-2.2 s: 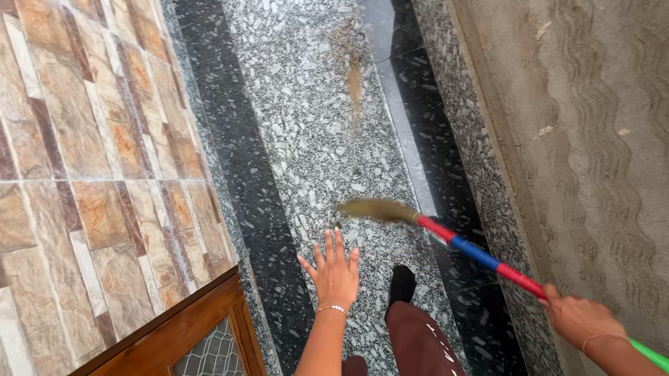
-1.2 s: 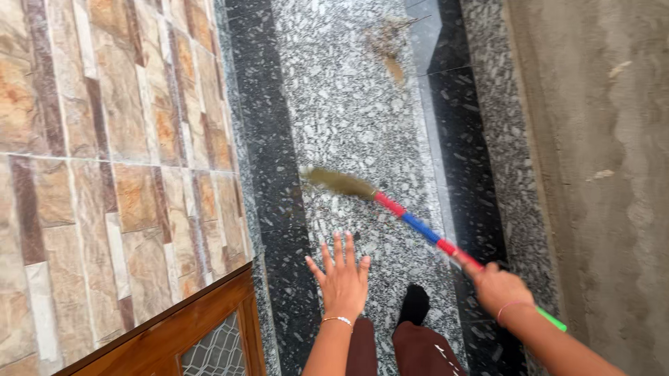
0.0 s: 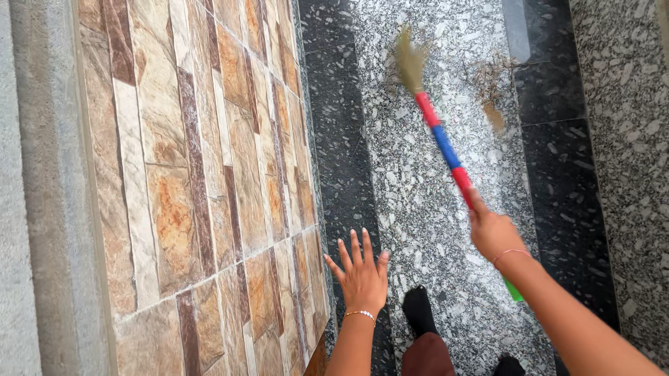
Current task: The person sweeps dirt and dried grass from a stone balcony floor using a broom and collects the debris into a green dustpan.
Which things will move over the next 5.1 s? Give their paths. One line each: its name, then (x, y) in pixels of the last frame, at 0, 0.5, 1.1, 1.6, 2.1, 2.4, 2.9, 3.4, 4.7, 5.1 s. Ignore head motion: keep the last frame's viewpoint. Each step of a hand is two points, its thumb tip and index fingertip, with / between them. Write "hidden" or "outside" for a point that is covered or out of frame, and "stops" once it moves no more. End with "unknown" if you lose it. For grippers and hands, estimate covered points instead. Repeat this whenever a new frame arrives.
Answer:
grass broom with red, blue and green handle: (445, 146) (407, 168) (387, 193) (431, 146) (425, 170) (401, 132) (365, 185) (448, 147) (480, 247) (443, 342)
left hand: (385, 253)/(363, 232) (370, 185)/(348, 171) (364, 190)/(341, 178) (353, 215)/(332, 203) (358, 212)/(338, 200) (358, 213)/(338, 202) (349, 197)/(329, 186) (357, 201)/(340, 185) (365, 290)/(343, 265) (388, 301)/(367, 270)
right hand: (470, 213)/(470, 186) (437, 214)/(437, 199) (434, 226)/(427, 211) (517, 173)/(494, 151) (499, 195)/(472, 178) (437, 177)/(435, 164) (404, 217)/(402, 208) (473, 210)/(478, 189) (516, 328)/(511, 288) outside

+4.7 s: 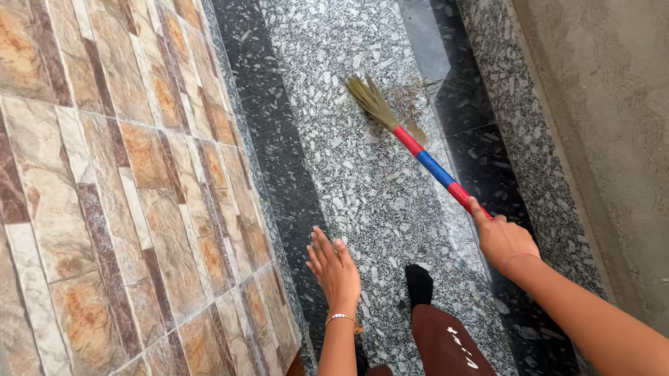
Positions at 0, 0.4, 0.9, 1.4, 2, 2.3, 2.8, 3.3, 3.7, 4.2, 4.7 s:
grass broom with red, blue and green handle: (435, 169) (445, 273) (431, 184) (385, 296) (385, 146) (389, 183) (388, 280) (438, 265) (469, 190) (491, 204) (480, 152)
pile of dirt and dried grass: (408, 113) (408, 113) (408, 113) (408, 113) (376, 65) (366, 55) (400, 61) (400, 61) (400, 61) (400, 61) (439, 95)
left hand: (338, 240)/(316, 228) (361, 241)/(336, 223) (368, 246)/(346, 225) (359, 230)/(343, 204) (291, 215)/(281, 193) (300, 212)/(292, 190) (360, 233)/(358, 207) (390, 258)/(387, 229) (385, 234)/(382, 208) (403, 202)/(393, 181) (442, 170)/(422, 150)
right hand: (492, 227)/(476, 194) (532, 325)/(501, 289) (463, 255)/(463, 232) (352, 337)/(368, 329) (389, 199)/(396, 189) (385, 253)/(398, 239) (336, 322)/(355, 317) (406, 306)/(418, 299) (469, 253)/(479, 238) (494, 258)/(503, 245) (513, 208)/(513, 192)

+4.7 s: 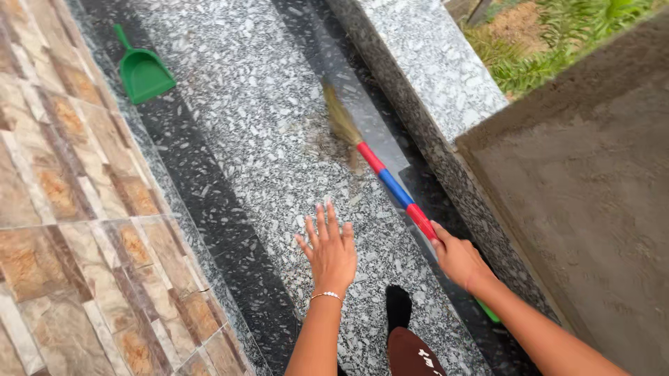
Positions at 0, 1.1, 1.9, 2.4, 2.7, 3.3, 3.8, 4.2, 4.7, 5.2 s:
grass broom with red, blue and green handle: (394, 188) (338, 239) (305, 206) (266, 216) (313, 158) (341, 135) (383, 76) (356, 79) (382, 94) (319, 85)
pile of dirt and dried grass: (334, 144) (286, 81) stops
left hand: (348, 225)/(328, 205) (272, 221)/(261, 201) (238, 221)/(229, 202) (223, 204)/(217, 189) (224, 200)/(219, 186) (243, 161)/(238, 149) (262, 128)/(251, 123) (292, 97)/(279, 93) (288, 93)/(275, 92) (259, 78)/(244, 86)
right hand: (434, 244)/(435, 223) (329, 294)/(340, 283) (280, 270)/(299, 256) (254, 268)/(268, 256) (317, 224)/(330, 213) (358, 186)/(368, 181) (404, 113)/(414, 108) (404, 113)/(406, 96) (411, 137)/(420, 127) (394, 71)/(375, 59)

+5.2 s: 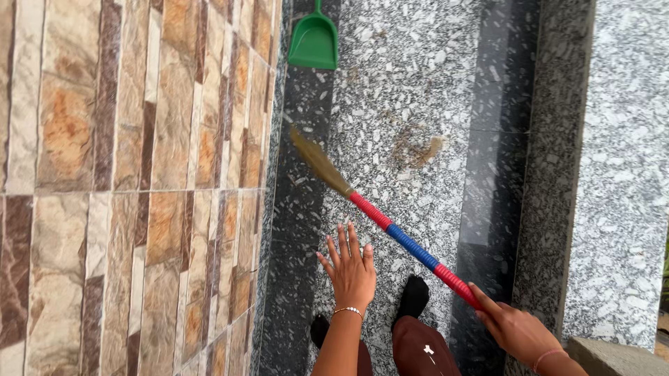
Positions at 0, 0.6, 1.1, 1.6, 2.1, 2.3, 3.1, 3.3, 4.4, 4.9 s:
grass broom with red, blue and green handle: (412, 247) (473, 186) (489, 263) (527, 181) (436, 207) (385, 217) (329, 115) (308, 124) (388, 85) (407, 104)
pile of dirt and dried grass: (416, 151) (437, 112) (437, 132) (459, 89) (474, 6) stops
left hand: (368, 245)/(350, 224) (357, 236)/(330, 227) (379, 235)/(353, 221) (400, 233)/(377, 209) (414, 191)/(390, 168) (417, 168)/(391, 145) (342, 73)/(321, 49) (325, 77)/(307, 55) (351, 75)/(337, 53) (419, 90)/(405, 63)
right hand: (483, 317)/(475, 281) (521, 240)/(520, 217) (574, 329)/(556, 299) (567, 240)/(570, 223) (480, 279)/(481, 247) (427, 270)/(426, 247) (353, 171)/(360, 155) (334, 172)/(338, 157) (382, 143)/(394, 126) (389, 184)/(407, 163)

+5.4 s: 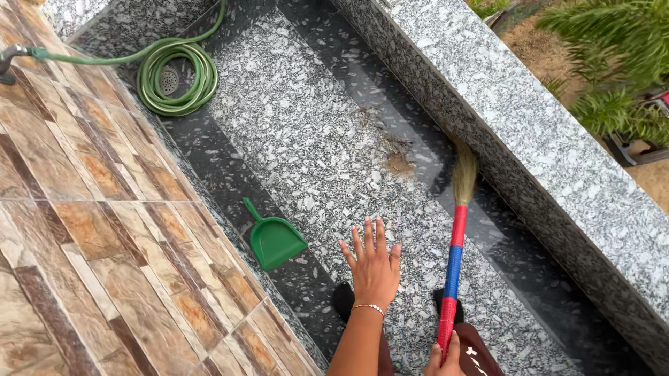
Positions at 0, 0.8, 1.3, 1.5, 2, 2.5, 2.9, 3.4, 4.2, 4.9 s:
grass broom with red, blue and green handle: (453, 272) (411, 251) (343, 194) (357, 176) (397, 232) (375, 181) (370, 210) (423, 245) (364, 180) (323, 204)
pile of dirt and dried grass: (396, 156) (396, 156) (345, 109) (332, 88) stops
left hand: (399, 245)/(378, 220) (336, 220)/(323, 196) (311, 210)/(298, 189) (313, 210)/(300, 189) (317, 205)/(305, 185) (314, 202)/(302, 184) (308, 202)/(296, 184) (314, 205)/(303, 184) (305, 206)/(290, 185) (301, 215)/(274, 207)
right hand: (436, 339)/(460, 322) (387, 314)/(408, 303) (346, 247)/(357, 236) (356, 241)/(369, 227) (383, 278)/(399, 270) (370, 251)/(385, 237) (373, 267)/(385, 257) (401, 297)/(417, 293) (374, 252)/(387, 236) (386, 236)/(381, 215)

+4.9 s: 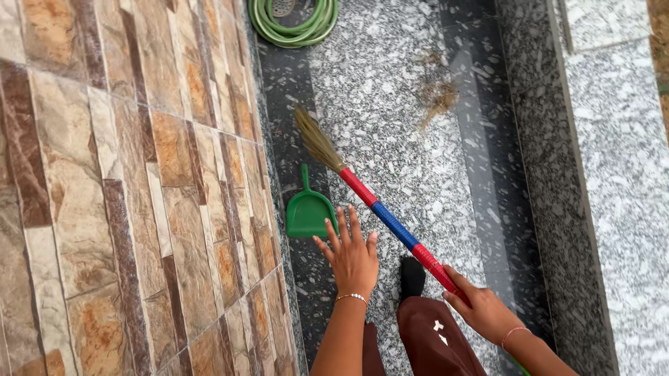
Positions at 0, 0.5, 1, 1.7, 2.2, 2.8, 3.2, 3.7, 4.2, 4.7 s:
grass broom with red, blue and green handle: (394, 226) (404, 213) (398, 228) (407, 137) (333, 174) (270, 121) (314, 78) (321, 46) (366, 37) (403, 85)
green plastic dustpan: (309, 213) (289, 217) (281, 245) (293, 244) stops
left hand: (373, 233)/(350, 210) (339, 248)/(309, 228) (326, 244)/(294, 226) (345, 182)/(313, 171) (316, 116)/(290, 101) (263, 81)/(246, 62) (253, 84)/(241, 65) (281, 61)/(271, 42) (306, 58)/(299, 39) (344, 71)/(336, 51)
right hand: (447, 296)/(448, 267) (460, 255)/(463, 242) (469, 243)/(475, 235) (458, 162)/(466, 158) (363, 207)/(367, 194) (283, 156)/(286, 157) (318, 119)/(326, 113) (310, 105)/(323, 98) (355, 95)/(369, 87) (412, 143)/(418, 126)

